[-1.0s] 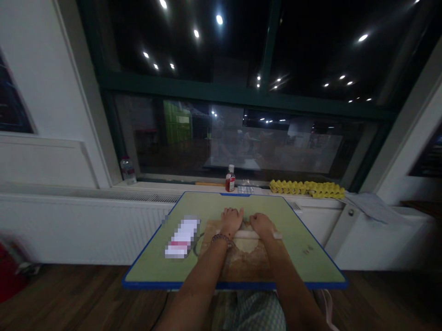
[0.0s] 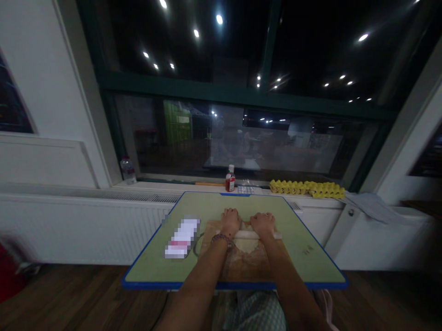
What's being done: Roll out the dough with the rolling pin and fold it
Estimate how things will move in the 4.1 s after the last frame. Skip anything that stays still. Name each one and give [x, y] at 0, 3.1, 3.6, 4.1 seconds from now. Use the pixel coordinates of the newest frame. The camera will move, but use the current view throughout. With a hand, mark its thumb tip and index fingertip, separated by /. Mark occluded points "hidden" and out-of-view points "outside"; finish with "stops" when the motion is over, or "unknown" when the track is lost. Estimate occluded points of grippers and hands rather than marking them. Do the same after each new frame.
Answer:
wooden rolling pin: [251, 235] [252, 239] [253, 242] [252, 248]
left hand: [239, 217]/[238, 216] [241, 226]/[241, 219] [245, 232]/[248, 225] [249, 238]/[252, 230]

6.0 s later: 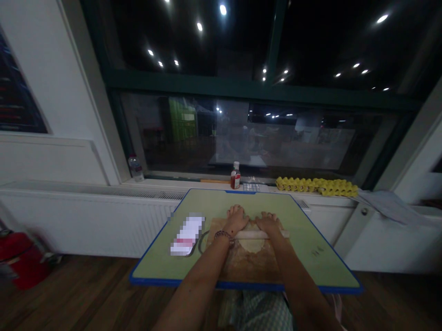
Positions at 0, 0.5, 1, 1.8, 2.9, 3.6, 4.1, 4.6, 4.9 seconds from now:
wooden rolling pin: [256, 235] [257, 236] [257, 236] [253, 229] [249, 226] [249, 225] stops
left hand: [247, 217]/[244, 214] [250, 216]/[251, 214] [254, 228]/[248, 221] [244, 222]/[240, 220] [231, 216]/[230, 217] [233, 219]/[234, 220] [233, 216]/[234, 217] [236, 212]/[234, 212] [235, 209]/[231, 210]

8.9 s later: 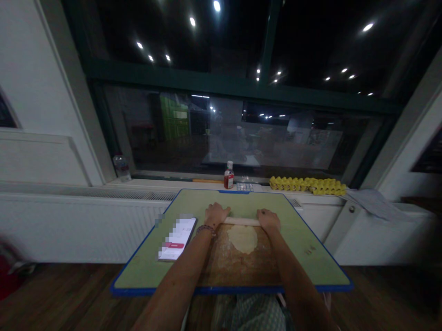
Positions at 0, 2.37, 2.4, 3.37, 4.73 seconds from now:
left hand: [229, 208]/[222, 211] [228, 220]/[229, 219] stops
right hand: [260, 211]/[260, 214] [263, 217]/[259, 215] [264, 217]/[259, 215] [257, 219]/[252, 216] [255, 221]/[252, 220]

